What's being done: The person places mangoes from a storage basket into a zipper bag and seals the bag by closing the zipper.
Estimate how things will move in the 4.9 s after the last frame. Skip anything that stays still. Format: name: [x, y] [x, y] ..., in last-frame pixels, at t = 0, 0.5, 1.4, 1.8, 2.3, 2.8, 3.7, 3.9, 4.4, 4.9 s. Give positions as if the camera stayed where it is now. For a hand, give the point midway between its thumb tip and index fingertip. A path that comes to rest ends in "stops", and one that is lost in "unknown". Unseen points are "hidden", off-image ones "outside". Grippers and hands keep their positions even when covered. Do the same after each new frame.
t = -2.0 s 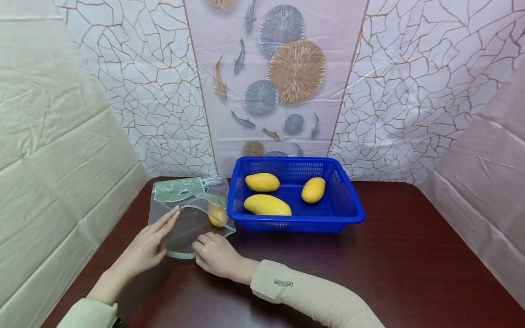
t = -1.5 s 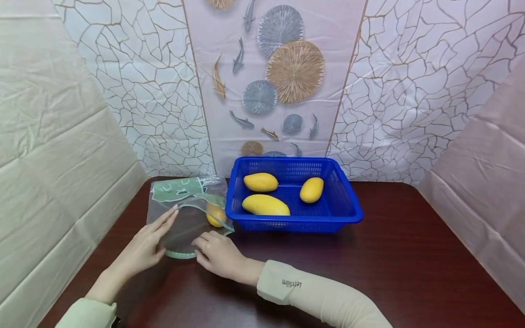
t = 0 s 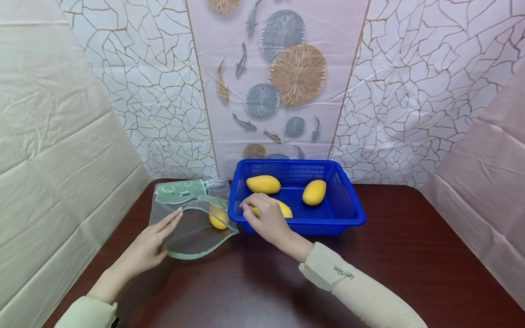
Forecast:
right hand: [248, 207] [261, 204] [274, 205] [277, 204] [275, 203] [275, 203] [277, 205] [276, 204] [280, 198] [279, 196]

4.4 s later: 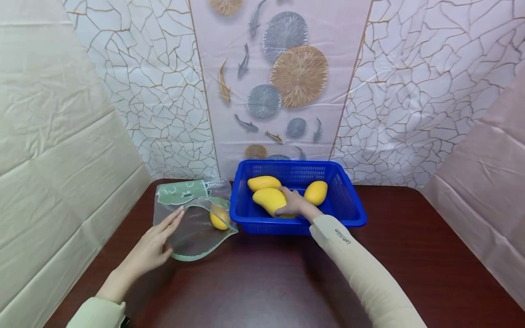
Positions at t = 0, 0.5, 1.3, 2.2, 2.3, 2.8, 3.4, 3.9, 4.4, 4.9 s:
large yellow mango: [272, 201] [271, 199] [270, 194] [267, 188] [267, 188] [264, 187] [265, 188] [260, 190] [253, 194] [244, 205]
right hand: [281, 199] [280, 197] [281, 190] [276, 188] [276, 188] [276, 183] [272, 189] [268, 190] [265, 194] [258, 206]

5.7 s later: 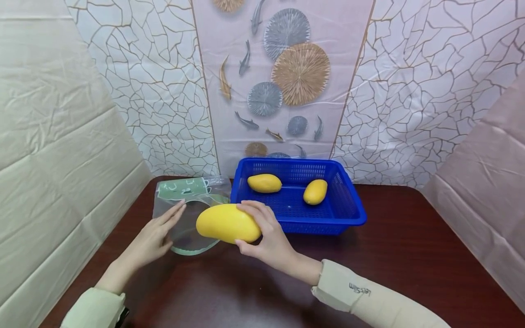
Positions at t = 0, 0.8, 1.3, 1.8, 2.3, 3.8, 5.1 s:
large yellow mango: [229, 224] [221, 235] [219, 241] [218, 244] [215, 247] [208, 239] [200, 222]
right hand: [241, 224] [229, 237] [225, 245] [225, 250] [220, 256] [210, 251] [204, 233]

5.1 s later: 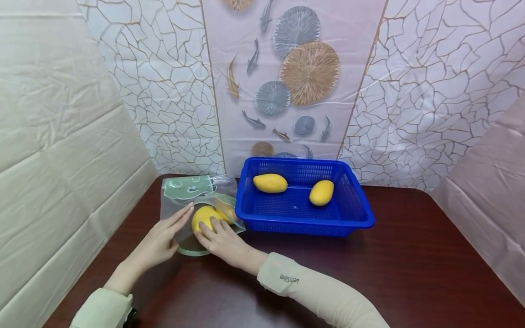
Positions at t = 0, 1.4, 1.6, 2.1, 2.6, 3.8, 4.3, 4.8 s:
large yellow mango: [207, 221] [204, 212] stops
right hand: [210, 233] [205, 228] [205, 224] [206, 225] [209, 227] [218, 244] [226, 246] [235, 242]

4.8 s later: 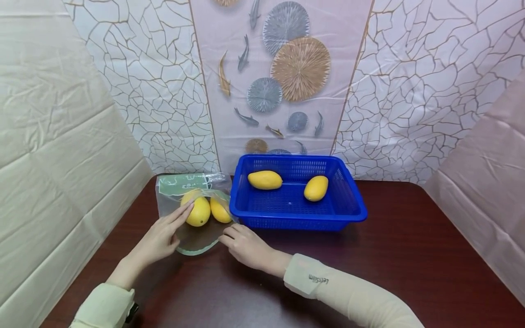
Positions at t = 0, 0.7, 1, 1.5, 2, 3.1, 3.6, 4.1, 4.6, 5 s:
right hand: [229, 239] [238, 232] [243, 227] [251, 217] [266, 203] [284, 184] [293, 179] [296, 176] [300, 187] [305, 191]

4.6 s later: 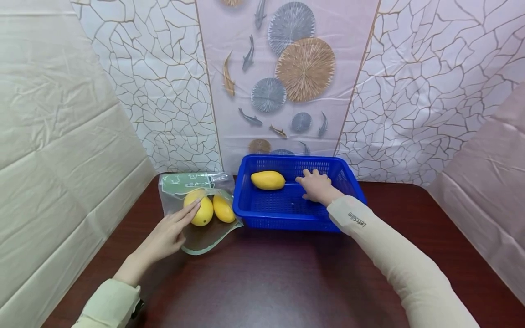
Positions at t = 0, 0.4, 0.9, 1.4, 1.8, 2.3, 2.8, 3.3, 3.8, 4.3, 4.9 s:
right hand: [303, 188] [308, 191] [317, 196] [319, 192] [316, 194] [318, 196] [318, 190] [320, 191] [325, 191] [325, 191] [316, 186]

